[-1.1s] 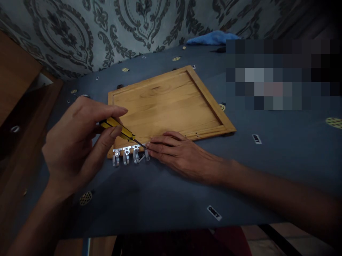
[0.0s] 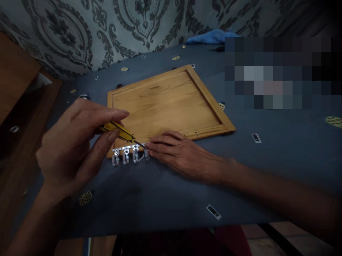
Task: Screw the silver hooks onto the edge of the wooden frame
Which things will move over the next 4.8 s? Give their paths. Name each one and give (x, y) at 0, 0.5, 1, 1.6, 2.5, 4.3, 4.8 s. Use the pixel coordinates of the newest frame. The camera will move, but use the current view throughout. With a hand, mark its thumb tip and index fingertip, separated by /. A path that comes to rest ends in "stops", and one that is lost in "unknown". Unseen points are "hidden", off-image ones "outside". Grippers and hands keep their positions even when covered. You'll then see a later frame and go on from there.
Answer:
yellow and black screwdriver: (121, 132) (121, 132) (121, 132) (122, 132) (133, 123) (128, 126) (125, 125)
left hand: (114, 131)/(134, 108) (113, 131)/(134, 108) (114, 131)/(133, 107) (115, 131)/(136, 109) (137, 124)/(148, 98) (133, 127)/(129, 107) (131, 126)/(136, 105)

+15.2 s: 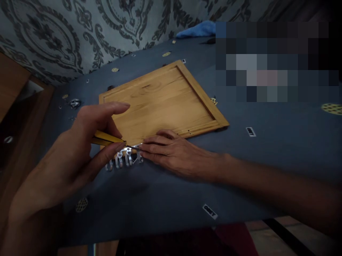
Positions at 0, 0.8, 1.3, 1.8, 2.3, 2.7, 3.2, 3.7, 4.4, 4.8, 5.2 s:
yellow and black screwdriver: (113, 141) (113, 137) (110, 138) (108, 137) (106, 137) (110, 143) (112, 135) (121, 142) (107, 142) (112, 143) (118, 144)
left hand: (118, 145)/(124, 105) (119, 138)/(125, 114) (111, 142)/(117, 100) unknown

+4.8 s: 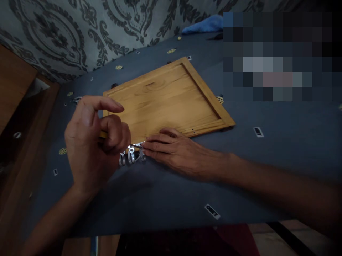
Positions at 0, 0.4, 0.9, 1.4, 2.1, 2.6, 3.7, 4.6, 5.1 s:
yellow and black screwdriver: (116, 139) (122, 140) (127, 140) (127, 140) (119, 141) (123, 142) (116, 144) (172, 133) (157, 130)
left hand: (99, 93)/(120, 113) (116, 103)/(133, 115) (126, 117)/(146, 116) (134, 120)/(150, 118) (108, 104)/(123, 111) (126, 113)/(137, 117) (105, 100)/(130, 114) (151, 165)/(143, 133) (147, 160)/(142, 134)
right hand: (155, 157)/(141, 153) (155, 157)/(141, 153) (156, 157)/(141, 154) (155, 159)/(141, 154) (155, 158)/(141, 153) (155, 157)/(141, 153) (150, 151)/(142, 142) (145, 142)/(140, 133) (133, 141)/(137, 147)

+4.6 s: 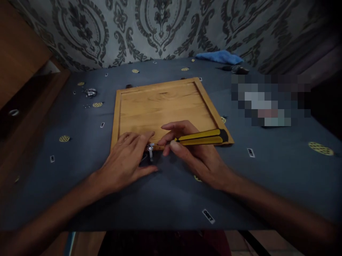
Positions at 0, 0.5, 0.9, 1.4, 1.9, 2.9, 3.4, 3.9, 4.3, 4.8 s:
yellow and black screwdriver: (195, 139) (180, 134) (175, 135) (170, 135) (167, 141) (172, 118) (170, 119) stops
left hand: (157, 166)/(156, 135) (155, 161)/(155, 135) (155, 161)/(155, 136) (153, 161)/(154, 136) (154, 162)/(153, 137) (152, 159)/(152, 136) unknown
right hand: (169, 143)/(162, 134) (156, 140)/(155, 147) (151, 142)/(152, 149) (144, 144)/(149, 153) (150, 150)/(147, 150) (176, 120)/(174, 119) (177, 123)/(171, 122) (178, 122)/(171, 124) (176, 121)/(172, 125) (175, 123)/(172, 127)

